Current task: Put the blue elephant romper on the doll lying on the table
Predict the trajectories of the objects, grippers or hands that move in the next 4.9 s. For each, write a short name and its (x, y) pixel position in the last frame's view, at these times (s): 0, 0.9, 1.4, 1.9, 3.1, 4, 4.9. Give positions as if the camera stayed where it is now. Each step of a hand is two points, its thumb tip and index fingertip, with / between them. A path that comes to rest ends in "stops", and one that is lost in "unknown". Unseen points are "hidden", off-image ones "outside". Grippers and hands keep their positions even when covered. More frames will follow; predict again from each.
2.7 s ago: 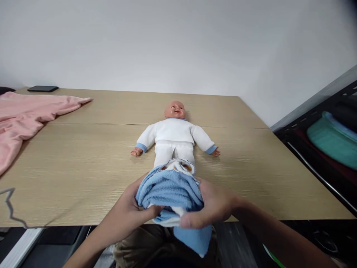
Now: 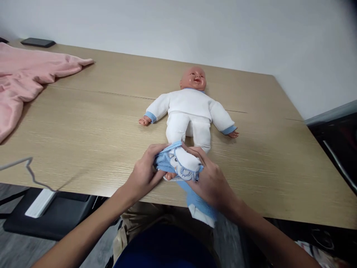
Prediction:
blue elephant romper: (181, 165) (182, 159) (189, 168) (199, 170) (197, 167) (207, 161) (199, 180)
left hand: (167, 165)/(168, 146) (167, 163)/(167, 153) (163, 147)/(161, 145) (208, 160)/(199, 153) unknown
right hand: (184, 171)/(181, 145) (181, 170)/(181, 158) (209, 160)/(206, 158) (213, 154)/(212, 155) (217, 163)/(210, 170) (213, 168)/(217, 162) (209, 192)/(207, 172)

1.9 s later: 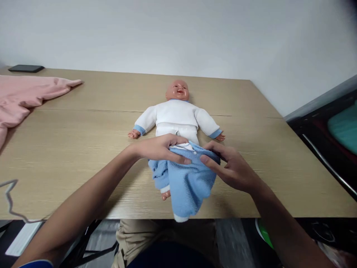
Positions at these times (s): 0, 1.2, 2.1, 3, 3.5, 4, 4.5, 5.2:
blue elephant romper: (187, 177) (186, 175) (194, 168) (192, 187) (191, 175) (188, 165) (184, 173) (181, 163)
right hand: (198, 160)/(200, 160) (202, 168)/(198, 177) (202, 174)/(205, 167) (203, 198)/(199, 178) (203, 187)/(210, 172) (204, 175)/(199, 160) (203, 149)/(204, 152) (193, 140)/(195, 142)

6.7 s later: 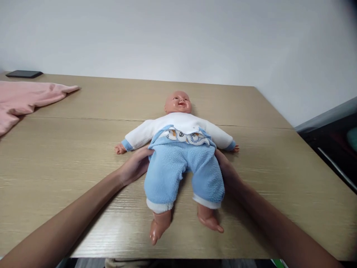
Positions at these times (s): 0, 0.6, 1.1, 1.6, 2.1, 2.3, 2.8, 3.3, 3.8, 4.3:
blue elephant romper: (183, 160) (183, 168) (183, 161) (183, 162) (179, 165) (179, 164) (176, 161) (173, 162) (178, 163) (186, 167)
baby doll in white outfit: (182, 138) (181, 144) stops
left hand: (158, 152)/(160, 152) (158, 150)/(159, 150) (160, 132)/(157, 137) (151, 129)/(152, 133) (148, 127)/(149, 131) (148, 131)/(147, 137) (149, 136)/(150, 140) (133, 137)/(134, 137) (143, 122)/(145, 126) (160, 118)/(160, 123)
right hand: (207, 145)/(198, 148) (209, 149)/(207, 150) (198, 134)/(198, 136) (206, 122)/(206, 129) (151, 112)/(149, 115) (144, 130)/(131, 131) (141, 128)/(136, 131) (154, 131)/(150, 133) (150, 126)/(155, 130) (161, 117)/(164, 120)

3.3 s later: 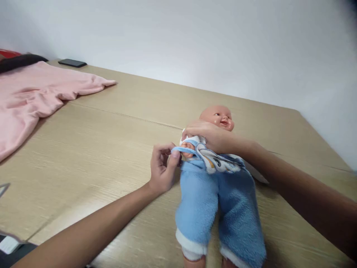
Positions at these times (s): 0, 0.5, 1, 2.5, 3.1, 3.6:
baby doll in white outfit: (216, 165) (215, 164) (215, 163) (215, 164) (207, 162) (215, 170)
left hand: (176, 151)/(175, 150) (186, 134)/(182, 137) (199, 132)/(195, 136) (185, 149)/(183, 137) (250, 160)/(251, 158) (274, 170)/(266, 169)
right hand: (191, 145)/(186, 145) (191, 139)/(193, 144) (199, 131)/(201, 134) (245, 157)/(241, 160) (270, 182)/(272, 170) (272, 151)/(278, 145)

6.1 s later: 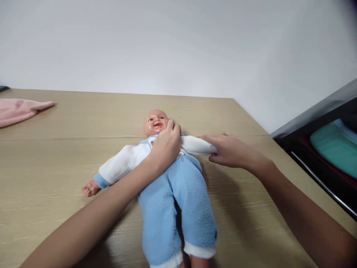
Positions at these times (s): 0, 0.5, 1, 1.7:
left hand: (173, 136)/(179, 136) (187, 138)/(186, 135) (141, 175)/(140, 171) (141, 165)/(139, 173)
right hand: (211, 157)/(194, 142) (209, 150)/(206, 140) (193, 160)/(194, 166) (189, 157)/(192, 157)

